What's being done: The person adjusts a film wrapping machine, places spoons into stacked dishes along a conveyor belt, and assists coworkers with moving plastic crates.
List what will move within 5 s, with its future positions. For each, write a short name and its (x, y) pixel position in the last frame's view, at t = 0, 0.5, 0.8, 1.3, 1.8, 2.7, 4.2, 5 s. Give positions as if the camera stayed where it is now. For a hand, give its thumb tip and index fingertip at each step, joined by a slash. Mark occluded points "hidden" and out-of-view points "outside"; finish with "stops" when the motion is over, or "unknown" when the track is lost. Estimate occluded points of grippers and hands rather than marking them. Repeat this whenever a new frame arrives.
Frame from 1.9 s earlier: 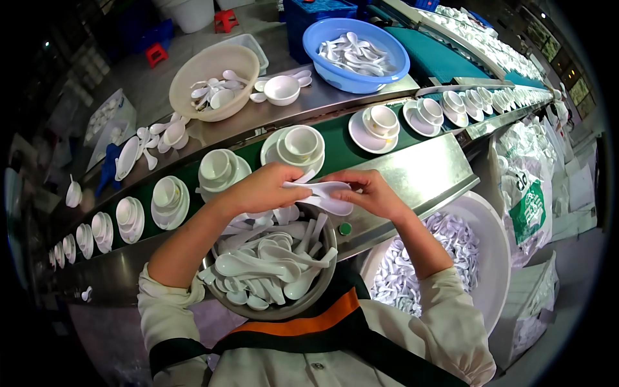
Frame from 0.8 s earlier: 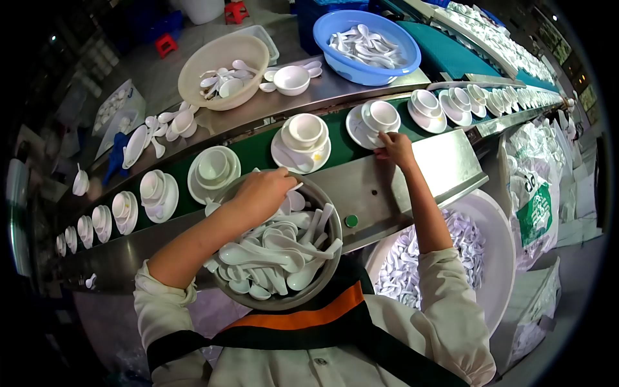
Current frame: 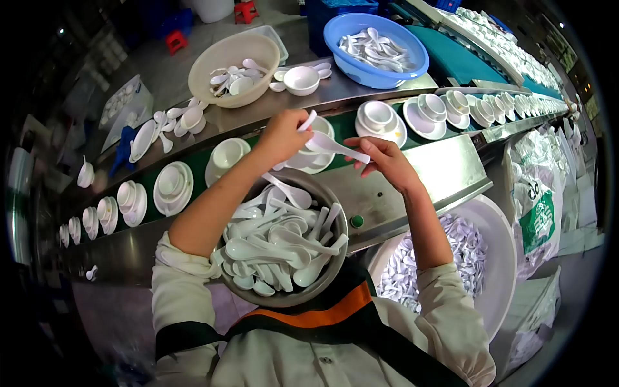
bunch of white spoons: (309, 128) (304, 148) (326, 137) (329, 156) hidden hidden hidden hidden
white soup spoon: hidden hidden hidden hidden (267, 209) (298, 136) hidden hidden
bunch of white spoons: hidden hidden hidden hidden hidden hidden (253, 206) (278, 197)
left hand: (312, 133)/(305, 132) (316, 118)/(311, 135) (319, 111)/(322, 131) (261, 187)/(260, 184) (253, 230)/(252, 219) (300, 125)/(298, 129) (249, 235)/(249, 224) (287, 214)/(280, 216)
right hand: (361, 143)/(347, 143) (354, 140)/(357, 135) (336, 147)/(332, 151) (326, 151)/(331, 142) (347, 147)/(356, 152) (402, 138)/(399, 140) (371, 150)/(381, 147) (389, 151)/(388, 151)

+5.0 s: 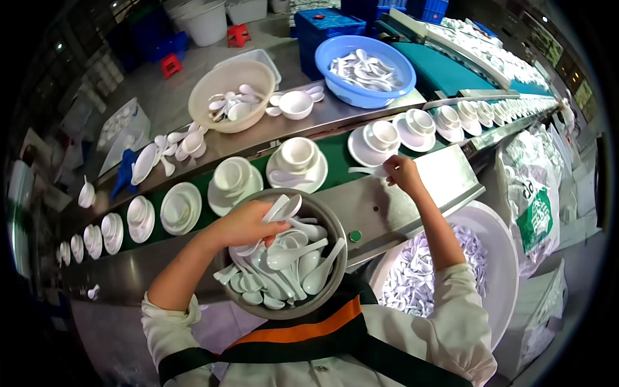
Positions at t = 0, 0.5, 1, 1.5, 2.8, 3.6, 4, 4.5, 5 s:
bunch of white spoons: (280, 212) (316, 198) (294, 199) (323, 181) hidden hidden hidden hidden hidden
white soup spoon: hidden hidden hidden hidden hidden hidden hidden (284, 242) (267, 165)
left hand: (289, 228)/(282, 230) (325, 216)/(316, 217) (319, 193)/(311, 205) (337, 144)/(343, 166) (277, 246)/(272, 233) (271, 286)/(280, 260) (275, 281)/(278, 267) (269, 262)/(269, 252) (262, 166)/(262, 161)
right hand: (386, 165)/(385, 165) (347, 188)/(336, 169) (377, 154)/(382, 155) (366, 168)/(364, 165) (354, 162)/(359, 154) (346, 162)/(350, 157) (299, 223)/(294, 215) (299, 239)/(294, 231) (379, 159)/(379, 157)

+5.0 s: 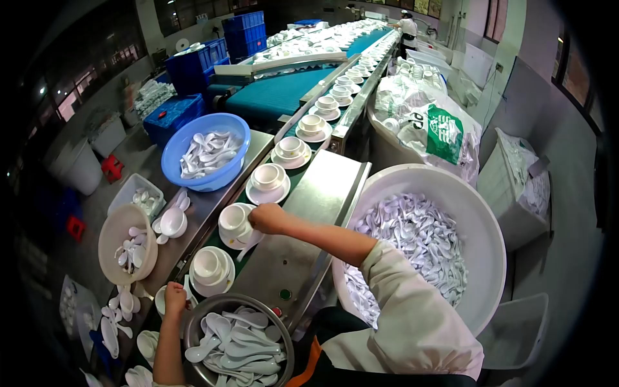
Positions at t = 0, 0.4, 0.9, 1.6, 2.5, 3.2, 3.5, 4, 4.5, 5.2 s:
white soup spoon: (251, 242) (230, 257) hidden hidden hidden hidden hidden hidden hidden hidden
bunch of white spoons: hidden hidden hidden hidden hidden hidden hidden (208, 322) (198, 330) (203, 287)
left hand: (185, 291)/(182, 288) (189, 303)/(191, 306) (233, 343)/(220, 338) (190, 287)/(196, 292) (199, 333)/(198, 334) (232, 317)/(208, 302) (256, 345)/(250, 341) (190, 313)/(194, 309) (181, 311)/(191, 316) (193, 274)/(201, 273)
right hand: (257, 226)/(255, 225) (240, 240)/(239, 237) (242, 316)/(221, 313) (252, 205)/(251, 202) (238, 254)/(244, 252) (252, 228)/(261, 230) (257, 209)/(262, 211) (217, 323)/(208, 319) (244, 257)/(247, 250) (243, 245)/(240, 238)

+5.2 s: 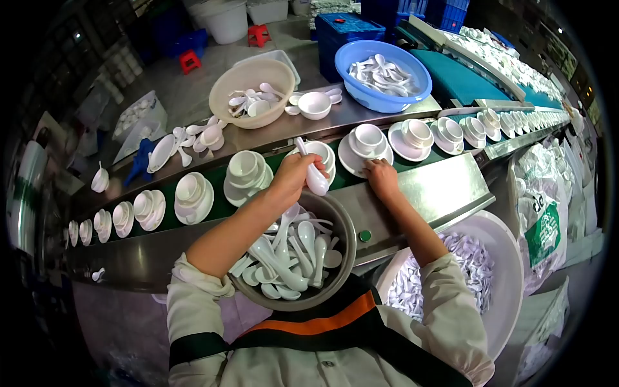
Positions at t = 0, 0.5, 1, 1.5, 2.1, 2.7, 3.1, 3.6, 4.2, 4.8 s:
bunch of white spoons: (312, 172) (331, 164) (337, 161) hidden hidden hidden hidden hidden hidden hidden
bunch of white spoons: hidden hidden hidden hidden (294, 202) (300, 224) (323, 201) (313, 193) (318, 208) (323, 178)
left hand: (315, 155)/(321, 160) (329, 146)/(336, 150) (337, 149)/(344, 155) (304, 257)/(315, 247) (299, 217)/(296, 219) (309, 238)/(307, 239) (334, 195)/(337, 203) (325, 207)/(324, 216) (310, 224)/(307, 218) (316, 173)/(316, 173)
right hand: (364, 169)/(367, 161) (367, 162)/(363, 162) (350, 167)/(344, 168) (390, 159)/(398, 161) (303, 216)/(302, 186) (363, 176)/(360, 176) (341, 169)/(332, 162) (368, 168)/(372, 165) (396, 162)/(397, 154) (340, 189)/(333, 177)

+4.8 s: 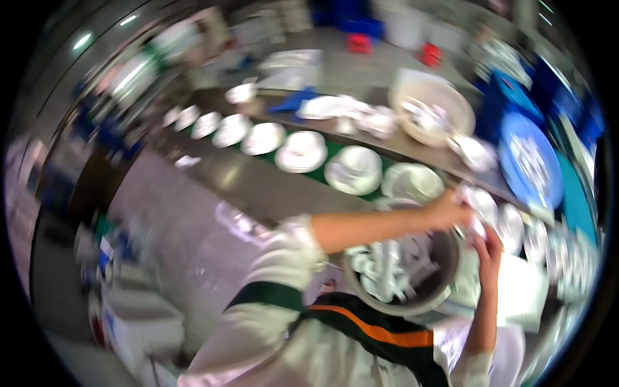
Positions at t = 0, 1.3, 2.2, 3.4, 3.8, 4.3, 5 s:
white soup spoon: hidden hidden (432, 252) (459, 240) hidden hidden hidden
bunch of white spoons: hidden hidden hidden hidden hidden (423, 247) (415, 212)
left hand: (472, 214)/(470, 214) (417, 236)/(411, 219) (426, 250)/(419, 245) (446, 239)/(446, 233) (383, 247)/(400, 244) (401, 244)/(409, 236) (411, 226)/(408, 223)
right hand: (476, 238)/(474, 225) (503, 229)/(507, 225) (475, 242)/(478, 235) (473, 242)/(475, 228) (491, 242)/(490, 245) (441, 258)/(444, 238) (468, 234)/(470, 238)

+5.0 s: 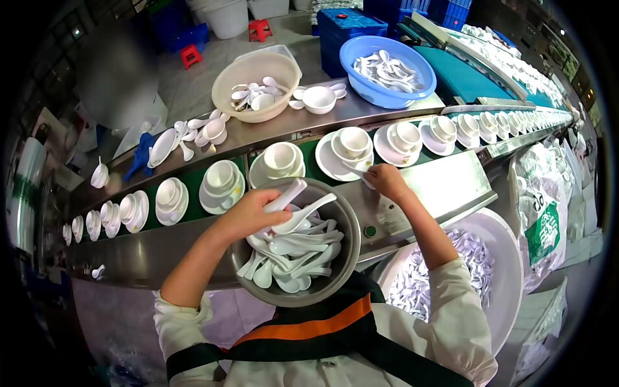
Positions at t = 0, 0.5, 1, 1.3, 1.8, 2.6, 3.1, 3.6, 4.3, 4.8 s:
bunch of white spoons: (286, 201) (334, 168) (332, 166) (340, 153) (359, 158) hidden hidden hidden hidden hidden
white soup spoon: (302, 214) (348, 180) (352, 170) hidden hidden hidden hidden hidden hidden hidden
bunch of white spoons: hidden hidden hidden hidden hidden (328, 210) (334, 222) (331, 199) (248, 171) (231, 180)
left hand: (290, 217)/(287, 214) (343, 175)/(339, 177) (338, 151)/(343, 161) (348, 142)/(349, 157) (365, 158)/(357, 152) (323, 223)/(316, 213) (323, 232)/(330, 222) (338, 207)/(334, 204) (252, 167)/(247, 161) (233, 174)/(233, 184)
right hand: (365, 175)/(370, 177) (374, 167)/(365, 165) (352, 169)/(357, 165) (367, 166)/(364, 161) (374, 166)/(370, 163) (340, 221)/(334, 195) (351, 231)/(345, 208) (337, 208)/(342, 199) (391, 157)/(394, 160) (323, 182)/(326, 177)

